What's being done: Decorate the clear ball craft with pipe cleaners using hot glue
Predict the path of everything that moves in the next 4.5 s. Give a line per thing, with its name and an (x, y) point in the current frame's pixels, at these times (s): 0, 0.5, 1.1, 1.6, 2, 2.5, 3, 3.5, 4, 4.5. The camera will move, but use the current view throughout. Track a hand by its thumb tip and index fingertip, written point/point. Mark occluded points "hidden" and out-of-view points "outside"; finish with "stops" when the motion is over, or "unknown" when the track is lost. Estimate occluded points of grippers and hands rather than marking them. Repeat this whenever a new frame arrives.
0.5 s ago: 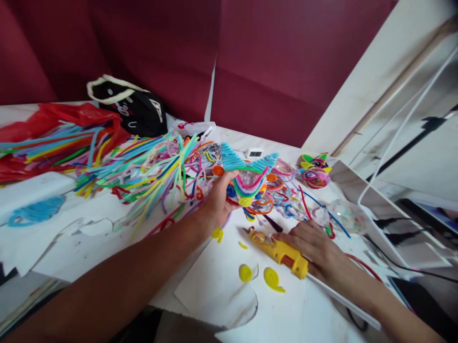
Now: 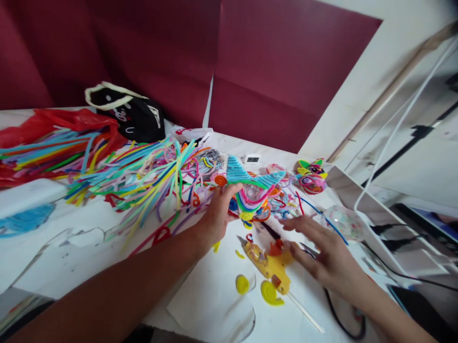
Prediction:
right hand: (289, 243)/(279, 228) (269, 203)/(276, 196) (266, 203)/(275, 195) (265, 202)/(273, 197) (264, 203)/(270, 196) (263, 203)/(266, 197) (266, 202)/(267, 195) (267, 200)/(269, 196) (267, 206)/(261, 207) (261, 209)/(260, 204)

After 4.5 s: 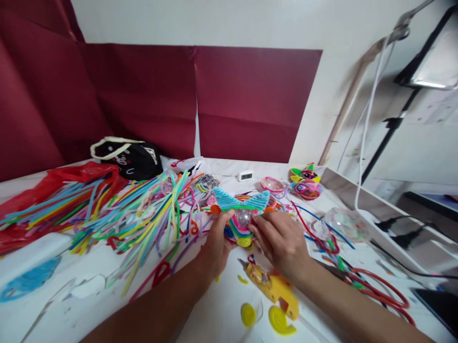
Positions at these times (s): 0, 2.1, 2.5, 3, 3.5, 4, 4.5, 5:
right hand: (252, 227)/(251, 222) (255, 233)/(254, 223) (257, 236)/(258, 226) stops

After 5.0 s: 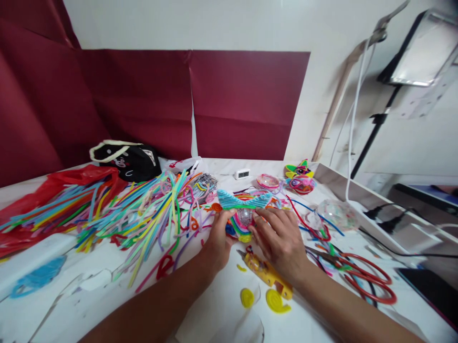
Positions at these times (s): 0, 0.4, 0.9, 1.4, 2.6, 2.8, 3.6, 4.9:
left hand: (235, 210)/(233, 209) (236, 210)/(234, 208) (237, 210)/(233, 209) (236, 210)/(234, 210) (236, 211)/(234, 209) (237, 211)/(235, 209) (238, 209)/(237, 208) (252, 214)/(241, 203)

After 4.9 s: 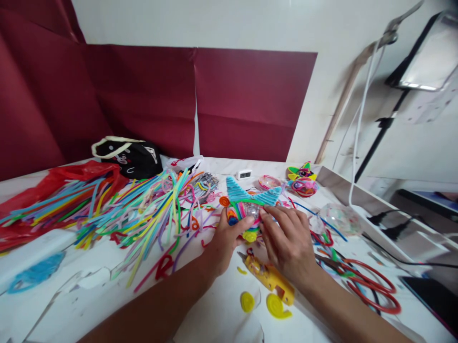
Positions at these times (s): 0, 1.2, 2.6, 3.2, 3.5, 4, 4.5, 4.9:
clear ball craft with colorful pipe cleaners and blue ears: (250, 210) (247, 210) (246, 208) (242, 209) (241, 209) (243, 211) (243, 211) (238, 206)
left hand: (255, 217)/(243, 205) (254, 218)/(236, 203) (253, 216)/(235, 198) (253, 215)/(229, 197) (251, 215)/(230, 197) (253, 217)/(231, 198) (253, 217)/(230, 199) (246, 212)/(229, 198)
right hand: (264, 226)/(259, 214) (265, 228)/(259, 215) (264, 230)/(258, 217) (260, 234)/(255, 217) (259, 235)/(254, 217) (262, 230)/(257, 215) (263, 230)/(257, 217) (267, 226)/(260, 214)

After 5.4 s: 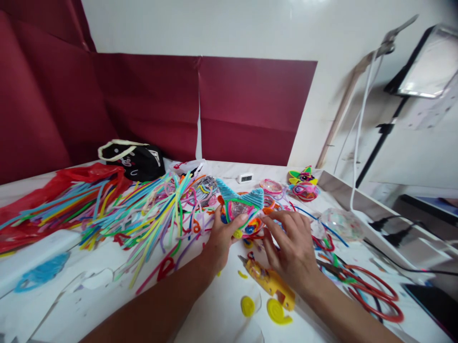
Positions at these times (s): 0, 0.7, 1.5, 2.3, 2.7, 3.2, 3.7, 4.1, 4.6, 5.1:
yellow hot glue gun: (271, 282) (271, 282) (271, 282) (271, 282) (271, 281) (272, 284) (291, 251) (300, 248) stops
left hand: (246, 214)/(231, 201) (237, 207)/(235, 204) (245, 213)/(231, 200) (246, 213)/(227, 199) (246, 214)/(232, 201) (243, 211)/(227, 199) (245, 213)/(230, 198) (248, 216)/(234, 198) stops
right hand: (266, 231)/(261, 219) (265, 231)/(259, 217) (263, 233)/(258, 216) (295, 288)/(268, 269) (279, 278)/(266, 269) (295, 283)/(273, 277) (304, 268)/(287, 250) (307, 271)/(293, 246) (304, 275)/(292, 251) (303, 275)/(291, 253)

